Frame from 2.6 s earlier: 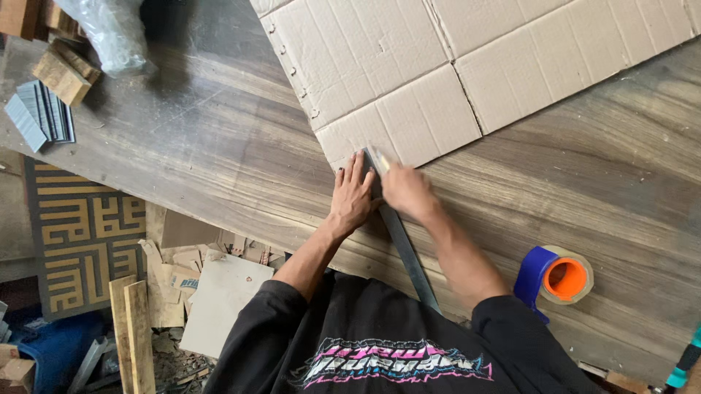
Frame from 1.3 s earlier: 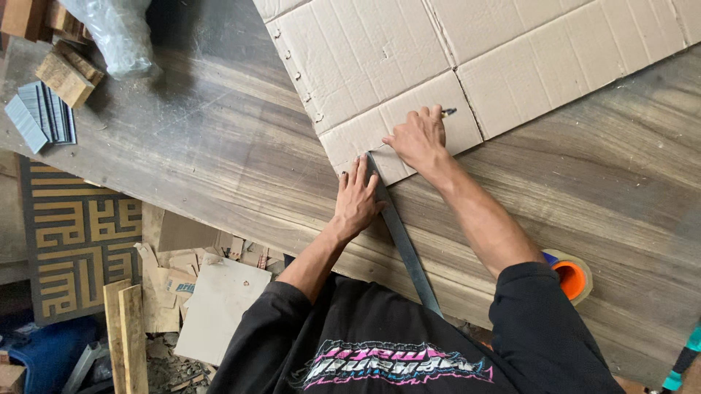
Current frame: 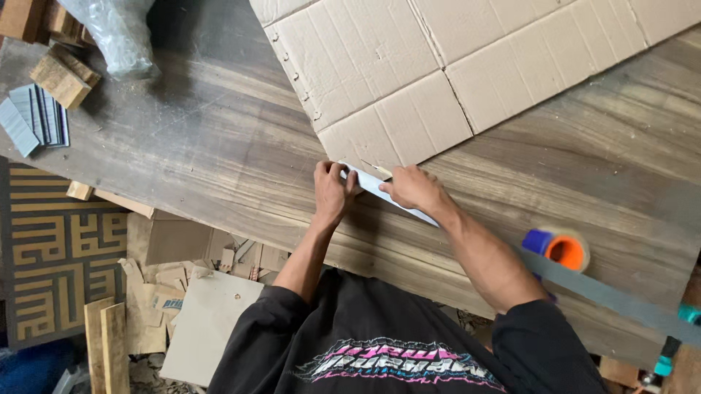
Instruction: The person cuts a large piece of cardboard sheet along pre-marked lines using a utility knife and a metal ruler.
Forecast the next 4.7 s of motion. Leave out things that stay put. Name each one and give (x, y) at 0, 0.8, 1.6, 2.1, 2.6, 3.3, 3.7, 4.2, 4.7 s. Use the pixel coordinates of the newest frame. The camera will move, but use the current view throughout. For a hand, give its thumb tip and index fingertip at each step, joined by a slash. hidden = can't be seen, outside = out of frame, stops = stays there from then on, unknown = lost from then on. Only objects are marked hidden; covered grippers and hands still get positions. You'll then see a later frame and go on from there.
long metal ruler: (537, 264) (519, 117) (516, 83) (485, 108) (420, 138) (401, 144) stops
yellow utility knife: (387, 173) (395, 128) (396, 128) (360, 165) (324, 180) (324, 180) (322, 180) (320, 175) (318, 173)
left hand: (354, 172)/(345, 170) (342, 171)/(338, 171) (345, 167)/(335, 170) (317, 186)/(309, 181) (267, 210)/(258, 205) stops
right hand: (379, 189)/(397, 187) (386, 158)/(407, 133) (378, 157)/(403, 130) (343, 182)/(370, 163) (313, 194)/(331, 176) (311, 190)/(330, 175) stops

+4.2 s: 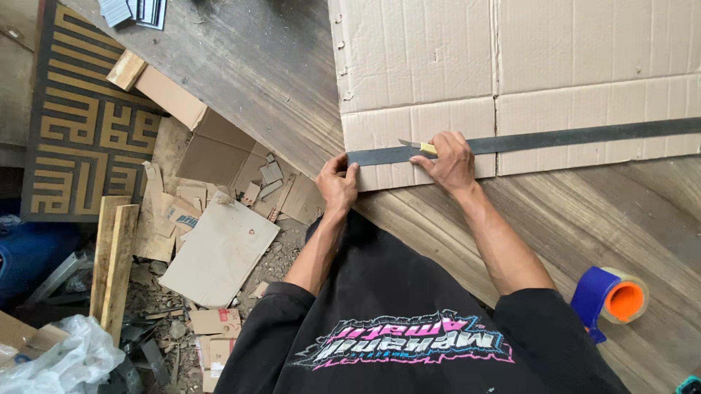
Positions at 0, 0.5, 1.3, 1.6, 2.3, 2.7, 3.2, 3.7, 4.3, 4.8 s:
yellow utility knife: (428, 148) (426, 144) (423, 141) (421, 141) (418, 139) (388, 148) (376, 148) (371, 148) stops
left hand: (356, 164)/(348, 153) (356, 164)/(349, 157) (379, 194)/(350, 157) (385, 212)/(358, 161) (406, 216)/(383, 161) (404, 215)/(381, 160) (400, 213)/(379, 162) stops
right hand: (410, 161)/(433, 149) (408, 160)/(434, 149) (413, 162)/(432, 147) (413, 162)/(432, 147) (412, 162)/(429, 147) (384, 152)/(398, 153) (372, 147)/(389, 151) (366, 147)/(383, 151) stops

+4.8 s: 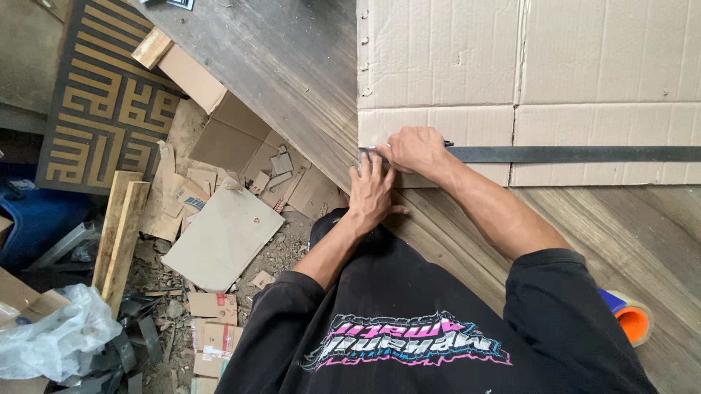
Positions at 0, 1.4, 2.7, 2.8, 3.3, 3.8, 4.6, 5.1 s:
long metal ruler: (535, 154) (545, 156) (540, 154) (540, 154) (542, 157) (541, 156) (601, 197) (597, 315)
yellow utility knife: (386, 147) (421, 149) (431, 148) (431, 148) (439, 151) (440, 164) (503, 178) (525, 222)
left hand: (404, 216)/(395, 163) (406, 211)/(400, 161) (404, 208)/(397, 159) (404, 209)/(398, 159) (406, 211)/(398, 162) (404, 200)/(395, 162) (409, 170)/(396, 150) (462, 177)/(456, 166)
right hand: (380, 146)/(399, 151) (414, 149)/(433, 153) (425, 148)/(446, 155) (425, 148)/(446, 154) (429, 148)/(444, 160) (424, 168)/(443, 152) (491, 183)/(517, 187) (516, 228)/(529, 241)

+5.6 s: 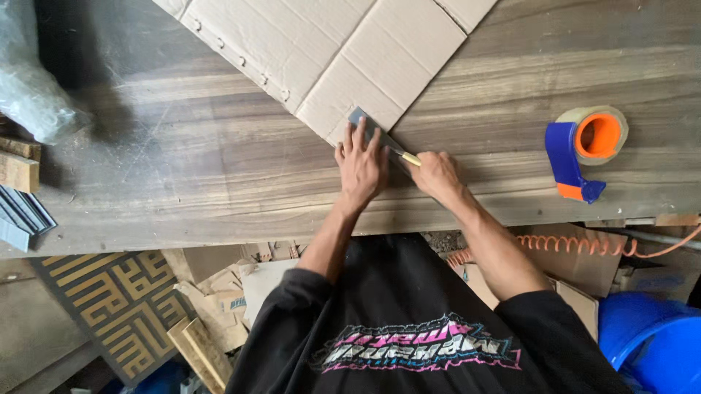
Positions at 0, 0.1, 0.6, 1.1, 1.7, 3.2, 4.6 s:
long metal ruler: (401, 155) (428, 193) (397, 155) (452, 212) (453, 213) (454, 200) (445, 191)
yellow utility knife: (413, 160) (411, 162) (413, 171) (414, 170) (411, 174) (401, 161) (402, 123)
right hand: (405, 161)/(416, 169) (403, 162)/(417, 171) (411, 179)/(418, 171) (407, 180)/(407, 156) (408, 182)/(405, 157) (401, 170)/(401, 145) (397, 147)/(402, 136)

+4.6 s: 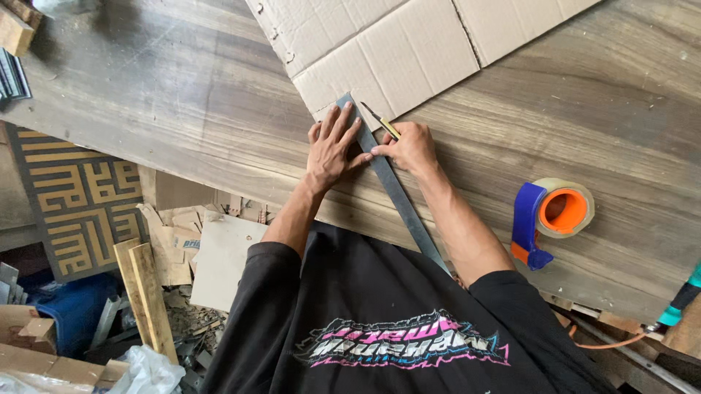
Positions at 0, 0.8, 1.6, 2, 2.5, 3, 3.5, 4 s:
yellow utility knife: (390, 129) (386, 135) (387, 134) (387, 135) (388, 132) (389, 119) (368, 118) (364, 114)
right hand: (377, 150)/(386, 141) (378, 148)/(385, 147) (375, 149)/(382, 148) (376, 149)/(383, 148) (377, 148)/(385, 146) (385, 132)/(386, 128) (370, 133)/(380, 130) (374, 131)/(378, 129)

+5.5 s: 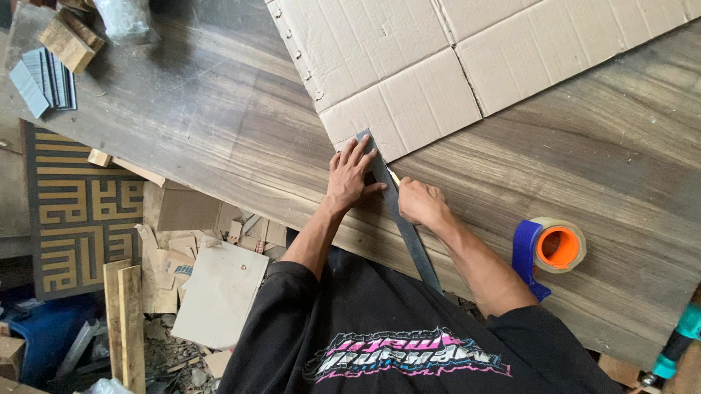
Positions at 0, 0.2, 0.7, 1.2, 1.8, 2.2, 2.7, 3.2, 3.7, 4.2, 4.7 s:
large cardboard sheet: (451, 49) (451, 49) (451, 49) (450, 55) (457, 55) (456, 60) (455, 63) (455, 61) (455, 63) (430, 64) (417, 60)
long metal ruler: (411, 236) (410, 237) (411, 242) (409, 221) (423, 203) (415, 209) (414, 209) (414, 211) (414, 214) (417, 207) (415, 204)
yellow utility knife: (396, 181) (398, 182) (401, 195) (411, 190) (421, 132) (408, 139) (407, 140) (406, 143) (407, 143) (416, 142) (415, 139)
left hand: (386, 190)/(376, 152) (386, 189)/(375, 152) (385, 192)/(374, 154) (361, 172)/(348, 154) (355, 166)/(350, 157) (354, 174)/(348, 166) (351, 167)/(347, 163) (349, 167)/(344, 159) (349, 167)/(347, 164) (298, 165)/(308, 157) (330, 166)/(328, 169)
right hand: (403, 196)/(409, 190) (403, 198)/(411, 191) (403, 212)/(411, 205) (394, 205)/(408, 201) (404, 147)/(421, 147) (396, 155)/(410, 155) (394, 156)/(409, 156) (394, 157)/(409, 156) (394, 157)/(407, 157) (403, 154)/(415, 155) (399, 150)/(418, 144)

